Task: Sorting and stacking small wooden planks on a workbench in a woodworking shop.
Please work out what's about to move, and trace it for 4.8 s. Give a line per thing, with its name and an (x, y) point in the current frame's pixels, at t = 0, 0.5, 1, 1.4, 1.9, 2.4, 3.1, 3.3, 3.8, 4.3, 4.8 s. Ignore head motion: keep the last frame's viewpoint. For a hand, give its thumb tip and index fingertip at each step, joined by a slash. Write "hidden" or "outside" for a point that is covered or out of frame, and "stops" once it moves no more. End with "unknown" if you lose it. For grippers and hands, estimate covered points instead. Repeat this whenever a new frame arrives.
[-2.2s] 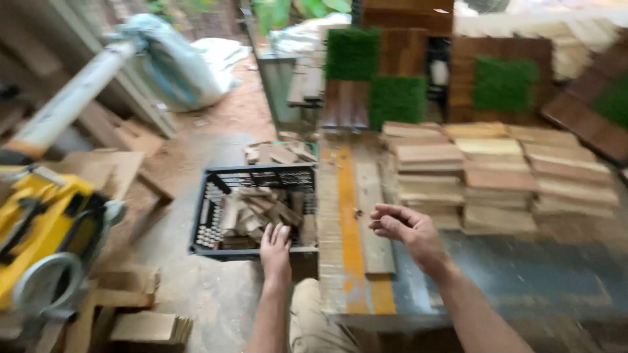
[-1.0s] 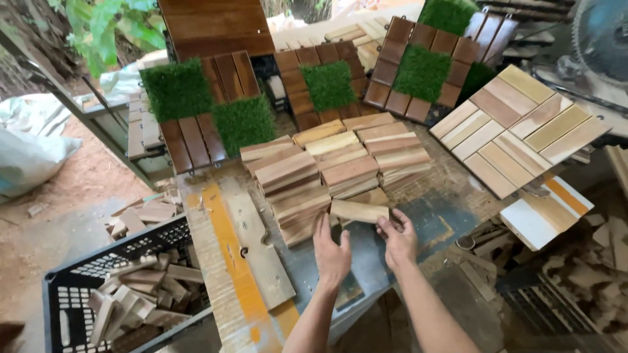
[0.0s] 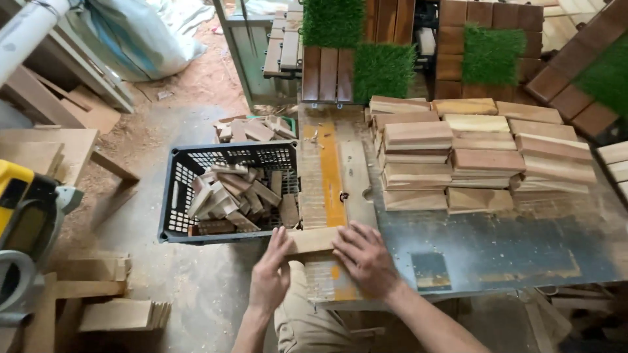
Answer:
pale wooden plank: (314, 240) (324, 222) (318, 187) (318, 171) (327, 169) (313, 250) (321, 201) (321, 193) (318, 169) (322, 189) (300, 239)
left hand: (283, 263)/(289, 234) (324, 243)/(311, 217) (323, 204)/(310, 189) (322, 182)/(309, 169) (328, 182)/(322, 171) (290, 249)/(277, 235) (320, 217)/(312, 204) (320, 209)/(311, 195) (317, 182)/(309, 168) (307, 185)/(308, 190) (281, 228)/(284, 223)
right hand: (336, 254)/(333, 242) (332, 237)/(329, 224) (325, 203)/(329, 193) (323, 184)/(326, 173) (339, 210)/(349, 186) (330, 259)/(328, 240) (328, 216)/(330, 203) (327, 209)/(329, 196) (324, 180)/(324, 169) (342, 186)/(340, 168) (328, 224)/(323, 216)

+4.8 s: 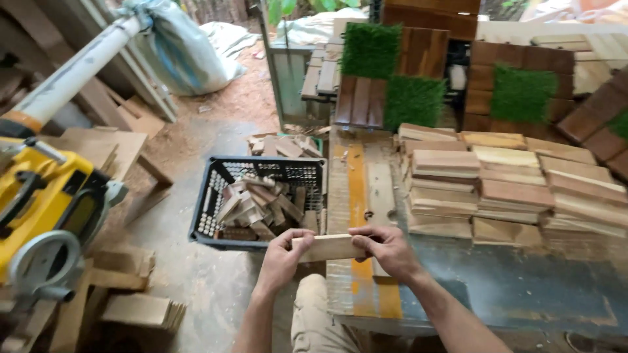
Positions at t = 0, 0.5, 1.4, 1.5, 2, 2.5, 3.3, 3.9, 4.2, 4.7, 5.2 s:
pale wooden plank: (332, 247) (276, 212) hidden hidden hidden hidden hidden hidden hidden hidden hidden
tan wooden plank with brown grain: (506, 233) (506, 233) (500, 232) (503, 236) (372, 247) (337, 256) (343, 220) (343, 181) (343, 166) (350, 208) (332, 268)
left hand: (311, 238)/(313, 234) (252, 219)/(257, 218) (514, 259)/(482, 223) (501, 255)/(474, 226) (352, 259)/(347, 240) (324, 269)/(316, 248) (337, 229)/(334, 213) (337, 186)/(334, 178) (336, 173)/(335, 170) (358, 214)/(349, 209) (320, 270)/(303, 249)
right hand: (355, 238)/(350, 231) (357, 229)/(354, 220) (520, 249)/(535, 239) (522, 254)/(543, 242) (397, 261)/(400, 251) (353, 268)/(361, 250) (354, 227)/(354, 211) (349, 184)/(354, 173) (350, 173)/(354, 160) (358, 241)/(369, 216) (355, 280)/(352, 261)

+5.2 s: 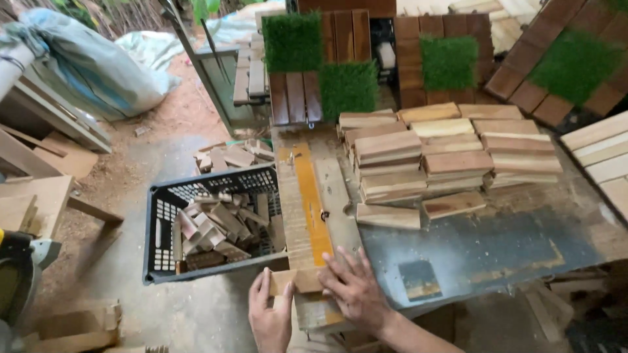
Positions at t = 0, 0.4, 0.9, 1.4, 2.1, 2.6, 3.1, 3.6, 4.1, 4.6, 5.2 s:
tan wooden plank with brown grain: (300, 281) (316, 270) (311, 232) (308, 206) (297, 185) (323, 210) (315, 221) (290, 226) (283, 256) (191, 226) (191, 226)
left hand: (289, 287)/(266, 269) (308, 279)/(299, 258) (306, 233)/(293, 219) (302, 208)/(290, 196) (289, 187)/(279, 186) (290, 233)/(283, 217) (273, 247)/(274, 245) (277, 256)/(282, 252) (246, 282)/(248, 267) (280, 253)/(277, 243) (381, 237)/(358, 210)
right hand: (323, 291)/(316, 272) (323, 273)/(316, 254) (313, 228)/(314, 216) (309, 206)/(309, 194) (313, 186)/(311, 181) (351, 212)/(345, 202) (347, 232)/(346, 221) (323, 247)/(324, 222) (309, 256)/(313, 265) (399, 239)/(394, 232) (413, 240)/(428, 220)

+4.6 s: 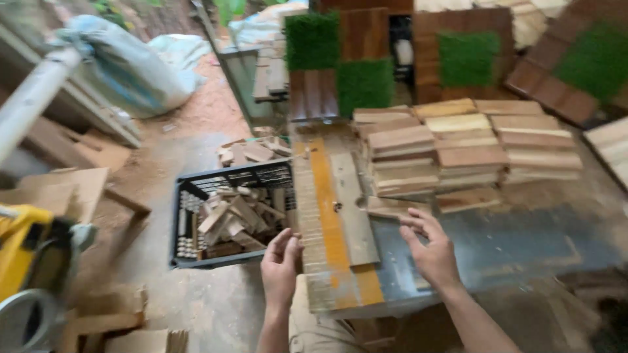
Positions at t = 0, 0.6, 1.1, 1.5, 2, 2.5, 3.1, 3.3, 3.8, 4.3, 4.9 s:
light streaked wooden plank: (397, 209) (402, 214) (314, 248) (315, 259) (316, 225) (316, 206) (314, 182) (313, 173) (309, 226) (308, 264) (316, 227)
left hand: (293, 240)/(290, 231) (390, 227)/(368, 201) (290, 260)/(284, 242) (310, 277)/(297, 257) (313, 235)/(305, 222) (313, 216)/(304, 204) (305, 193)/(307, 180) (303, 181)/(310, 167) (312, 223)/(302, 221) (292, 265)/(280, 250) (317, 236)/(306, 224)
right hand: (406, 228)/(401, 222) (421, 231)/(436, 213) (339, 251)/(334, 225) (331, 272)/(327, 250) (322, 233)/(327, 221) (320, 215)/(325, 202) (320, 190)/(321, 179) (315, 179)/(320, 168) (317, 251)/(324, 219) (329, 273)/(322, 255) (323, 236)/(323, 223)

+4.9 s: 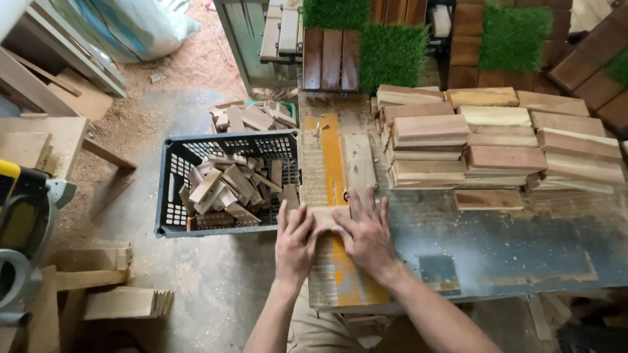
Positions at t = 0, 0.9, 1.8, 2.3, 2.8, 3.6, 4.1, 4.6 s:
light streaked wooden plank: (325, 218) (321, 159) (266, 227) hidden hidden hidden hidden hidden
brown wooden plank: (489, 200) (489, 200) (489, 200) (489, 200) (482, 202) (383, 233) (314, 247) (323, 214)
left hand: (324, 227)/(313, 212) (320, 175)/(310, 154) (234, 232)/(239, 221) (276, 231)/(274, 223) (472, 237)/(455, 202) (359, 235)/(353, 212) (298, 267)/(300, 256) (318, 225)/(309, 210)
right hand: (332, 229)/(333, 214) (328, 167)/(325, 154) (301, 208)/(305, 202) (384, 218)/(380, 207) (503, 226)/(528, 212) (410, 244)/(420, 215) (335, 264)/(337, 245) (329, 224)/(335, 215)

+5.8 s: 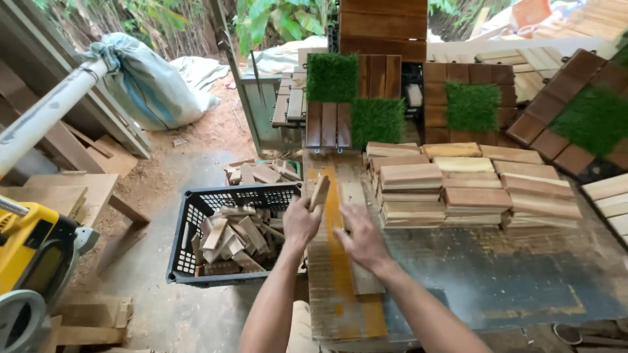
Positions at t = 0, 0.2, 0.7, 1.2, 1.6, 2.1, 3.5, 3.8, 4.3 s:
brown wooden plank: (319, 193) (322, 251) (320, 281) (323, 238) (322, 224) (317, 197) hidden hidden hidden
reddish wooden plank: (477, 197) (477, 197) (477, 197) (477, 197) (477, 197) (477, 197) (477, 197) (473, 198) (467, 207)
left hand: (322, 208)/(316, 209) (326, 245)/(320, 243) (306, 287)/(308, 273) (324, 251)/(318, 238) (323, 234)/(318, 223) (318, 207)/(314, 193) (424, 223)/(411, 204) (482, 221)/(446, 193) (445, 211)/(432, 203)
right hand: (334, 233)/(338, 209) (330, 271)/(333, 244) (334, 294)/(332, 277) (329, 250)/(331, 237) (329, 235)/(330, 222) (323, 204)/(323, 193) (484, 222)/(504, 208) (486, 221)/(505, 204) (466, 221)/(482, 210)

